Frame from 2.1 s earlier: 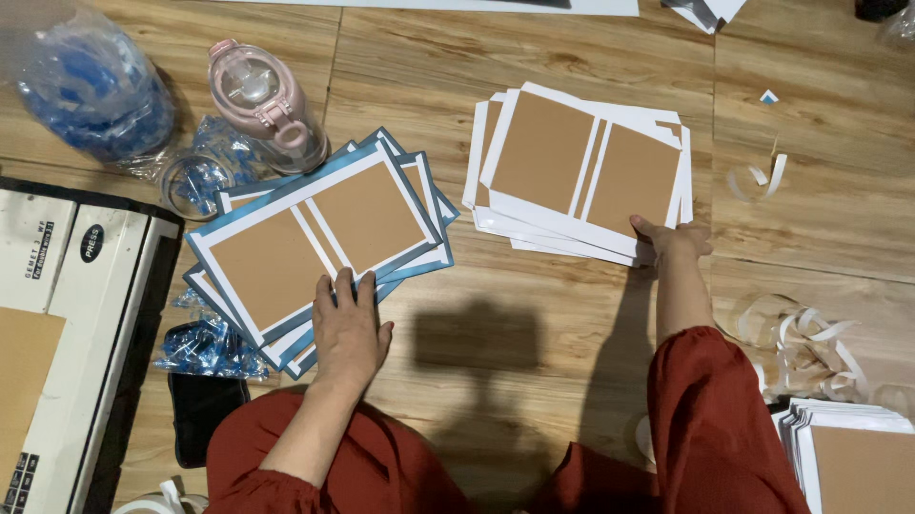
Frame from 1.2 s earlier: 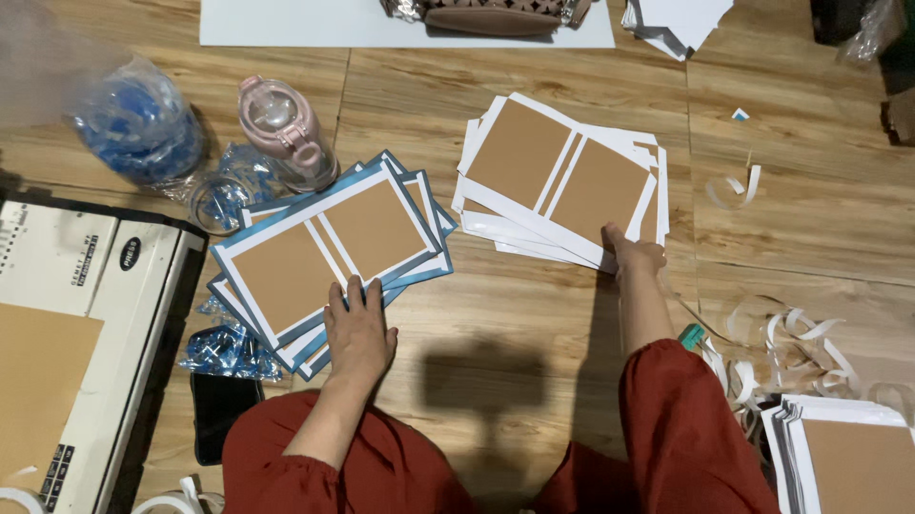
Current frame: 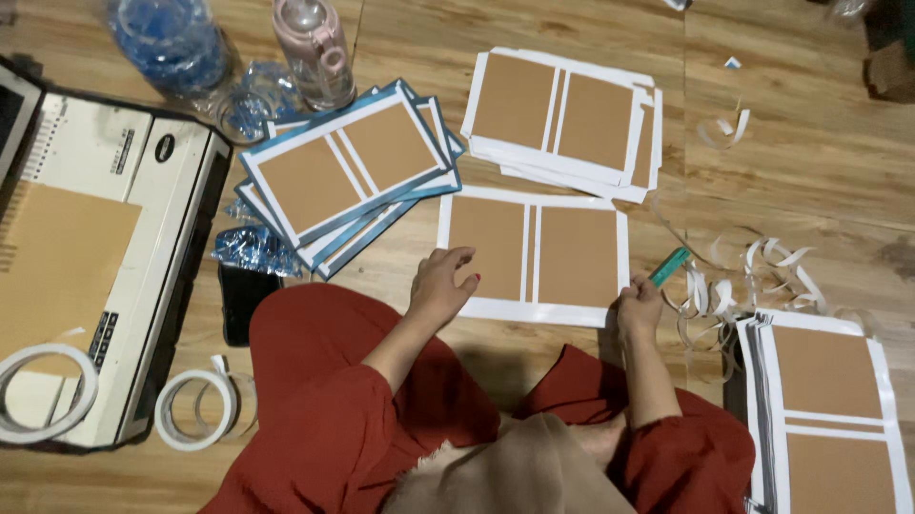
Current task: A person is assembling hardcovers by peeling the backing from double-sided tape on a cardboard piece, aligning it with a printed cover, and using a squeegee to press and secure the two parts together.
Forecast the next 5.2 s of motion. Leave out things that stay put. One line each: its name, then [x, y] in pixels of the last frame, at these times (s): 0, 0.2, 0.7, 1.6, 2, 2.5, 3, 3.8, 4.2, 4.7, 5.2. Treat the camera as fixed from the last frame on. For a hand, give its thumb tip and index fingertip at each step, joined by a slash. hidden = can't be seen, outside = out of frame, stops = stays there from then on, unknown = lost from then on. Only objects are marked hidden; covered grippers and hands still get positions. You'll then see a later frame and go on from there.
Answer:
blue-edged cover with brown cardboard panels: [532, 256] [520, 251] [521, 252] [519, 241] [525, 240] [526, 255] [524, 255] [526, 257] [525, 258] [526, 259] [529, 252]
left hand: [474, 280]/[471, 254] [501, 346]/[501, 284] [494, 293]/[492, 298] [450, 282]/[456, 260] [458, 275]/[468, 261] [452, 299]/[464, 266] [457, 301]/[465, 265] [454, 300]/[466, 266] [455, 299]/[466, 265] [447, 294]/[468, 266] [503, 289]/[506, 289]
right hand: [628, 286]/[626, 277] [615, 281]/[622, 264] [511, 334]/[520, 296] [582, 302]/[587, 266] [529, 296]/[514, 266] [457, 325]/[463, 324] [461, 341]/[465, 334] [466, 315]/[472, 317] [467, 320]/[468, 320] [823, 323]/[827, 319] [554, 307]/[548, 290]

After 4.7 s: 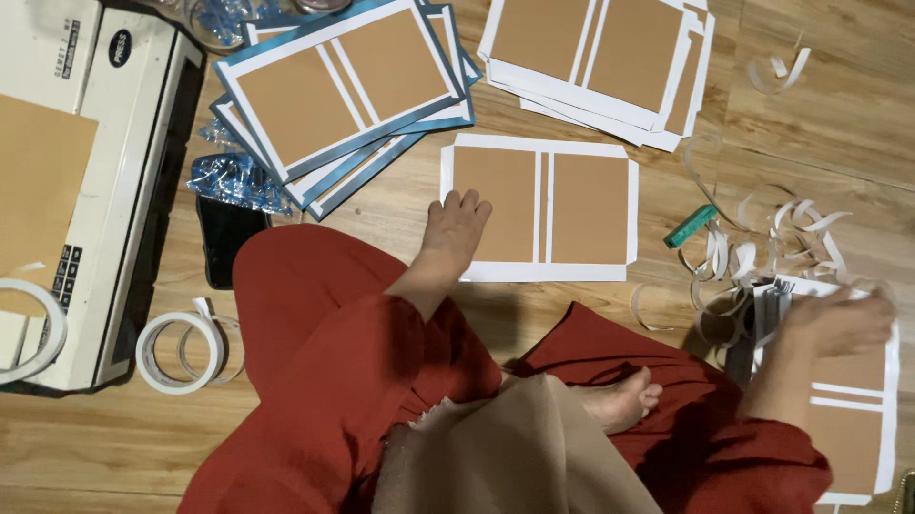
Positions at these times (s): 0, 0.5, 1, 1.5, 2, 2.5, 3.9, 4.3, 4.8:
blue-edged cover with brown cardboard panels: [543, 208] [548, 201] [546, 194] [544, 194] [541, 192] [544, 194] [523, 249] [516, 271] [537, 240]
green squeegee: [691, 226] [691, 226] [691, 226] [702, 217] [579, 236] [473, 253] [674, 266] stops
left hand: [453, 243]/[478, 213] [517, 241]/[519, 241] [504, 245]/[508, 221] [496, 239]/[488, 217] [487, 235]/[486, 213] [486, 213]/[489, 211] [461, 211]/[456, 185] [470, 234]/[461, 201] [471, 184]/[468, 173]
right hand: [852, 295]/[858, 291] [569, 263]/[564, 244] [592, 249]/[604, 224] [689, 233]/[715, 227] [579, 262]/[582, 232] [457, 281]/[461, 259] [491, 235]/[503, 195] [487, 254]/[501, 205] [501, 191]/[509, 170]

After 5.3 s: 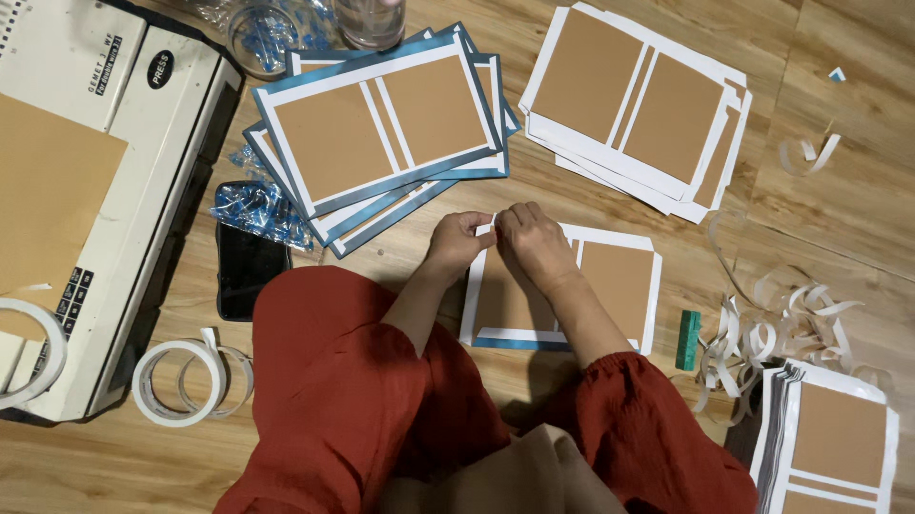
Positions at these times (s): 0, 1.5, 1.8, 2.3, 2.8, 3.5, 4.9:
green squeegee: [688, 340] [688, 340] [688, 340] [688, 340] [688, 340] [688, 340] [651, 237]
long white tape backing strip: [486, 227] [738, 269] hidden hidden hidden hidden hidden
left hand: [499, 234]/[496, 217] [484, 230]/[494, 217] [502, 238]/[506, 212] [531, 256]/[555, 211] [539, 274]/[560, 232] [571, 276]/[555, 217] [513, 284]/[527, 228]
right hand: [504, 223]/[507, 225] [765, 288]/[803, 268] [559, 291]/[573, 233] [567, 271]/[587, 229] [577, 270]/[592, 245] [597, 266]/[652, 245] [638, 243]/[651, 236]

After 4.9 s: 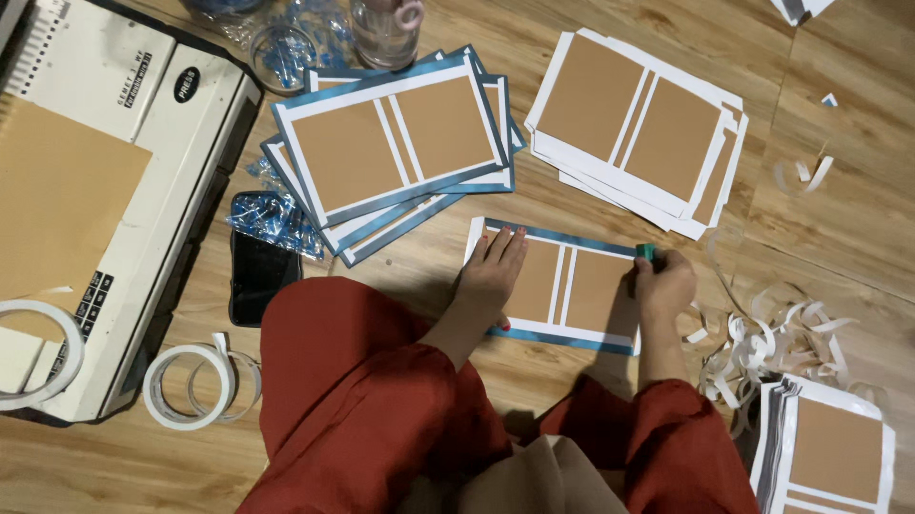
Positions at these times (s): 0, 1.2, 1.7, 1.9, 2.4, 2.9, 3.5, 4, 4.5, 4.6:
blue-edged cover with brown cardboard panels: [562, 286] [568, 284] [564, 296] [586, 304] [575, 213] [575, 219] stops
green squeegee: [645, 257] [615, 243] [737, 344] stops
left hand: [512, 300]/[527, 246] [520, 272]/[529, 262] [515, 305]/[521, 230] [542, 297]/[546, 271] [515, 280]/[513, 255] [518, 292]/[518, 273] stops
right hand: [633, 262]/[646, 256] [608, 254]/[618, 246] [624, 346]/[602, 344] [603, 332]/[592, 339] [589, 297]/[597, 286] [524, 310]/[525, 311] [520, 319]/[529, 319] [522, 315]/[525, 311] [611, 322]/[611, 318] [675, 316]/[670, 318]

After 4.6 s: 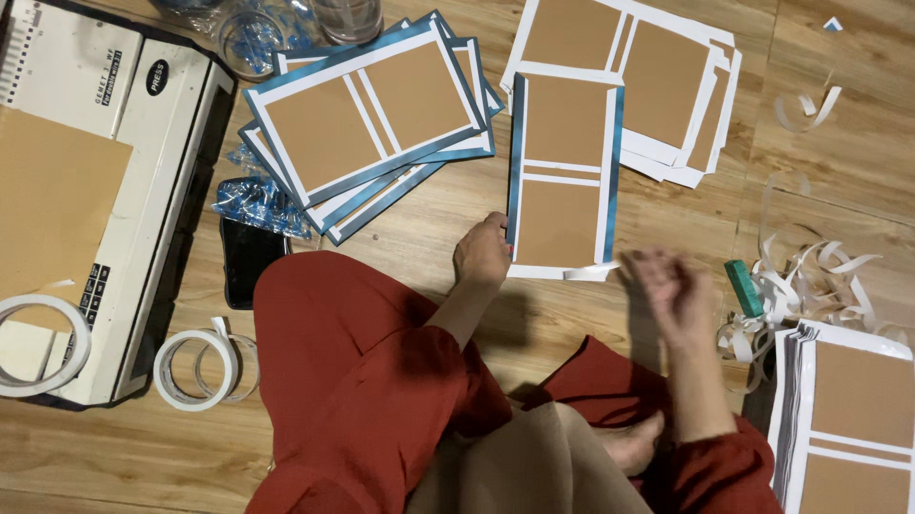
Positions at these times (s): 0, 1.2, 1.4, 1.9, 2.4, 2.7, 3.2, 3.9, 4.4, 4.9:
blue-edged cover with brown cardboard panels: [563, 173] [559, 180] [554, 194] [551, 185] [548, 179] [550, 179] [549, 184] [548, 184] [549, 181] [584, 227]
green squeegee: [743, 287] [743, 287] [743, 287] [743, 287] [743, 287] [743, 271] [593, 257] [591, 266] [696, 282] [696, 282]
left hand: [507, 249]/[508, 227] [531, 281]/[522, 216] [542, 272]/[542, 271] [530, 278]/[532, 259] [513, 259]/[512, 234] [496, 258]/[509, 246] [504, 267]/[506, 234] [499, 246]/[506, 245] [506, 220]/[484, 179] [563, 202]/[573, 183]
right hand: [670, 257]/[665, 260] [605, 263]/[603, 269] [600, 274]/[602, 275] [561, 281]/[573, 261] [619, 269]/[627, 246] [740, 281]/[761, 274] [601, 270]/[613, 259] [579, 282]/[591, 274] [609, 267]/[636, 247] [614, 265]/[674, 217]

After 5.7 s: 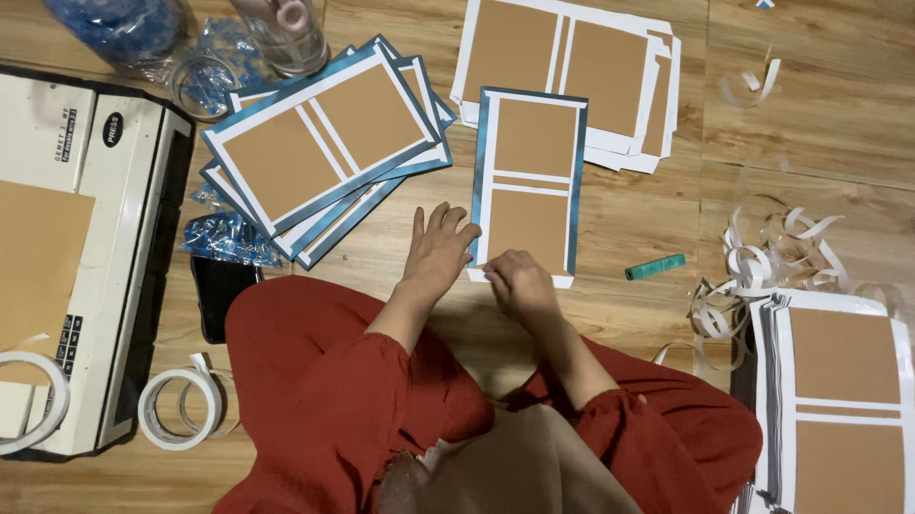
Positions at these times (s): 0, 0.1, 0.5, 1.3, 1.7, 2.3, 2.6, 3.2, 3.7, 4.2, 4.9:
blue-edged cover with brown cardboard panels: [530, 183] [530, 183] [528, 184] [526, 182] [520, 185] [514, 192] [515, 192] [515, 189] [519, 192] [516, 193] [523, 204]
green squeegee: [655, 267] [655, 267] [655, 267] [655, 267] [655, 267] [655, 267] [655, 267] [638, 269] [513, 274] [467, 283] hidden
white tape backing strip: [483, 271] [476, 271] [472, 269] [754, 258] hidden hidden hidden hidden hidden hidden hidden
left hand: [466, 256]/[475, 236] [465, 257]/[474, 236] [464, 255]/[472, 236] [455, 254]/[471, 236] [495, 306]/[481, 243] [490, 288]/[486, 269] [489, 280]/[492, 258] [470, 270]/[469, 256] [472, 270]/[479, 253] [465, 253]/[487, 220] [484, 237]/[475, 217]
right hand: [488, 272]/[493, 269] [475, 276]/[482, 274] [474, 276]/[478, 269] [753, 275]/[755, 264] [555, 247]/[564, 245] [519, 293]/[521, 263] [524, 283]/[537, 261] [632, 280]/[630, 243] [521, 292]/[527, 278] [472, 298]/[477, 291] [540, 272]/[540, 277]

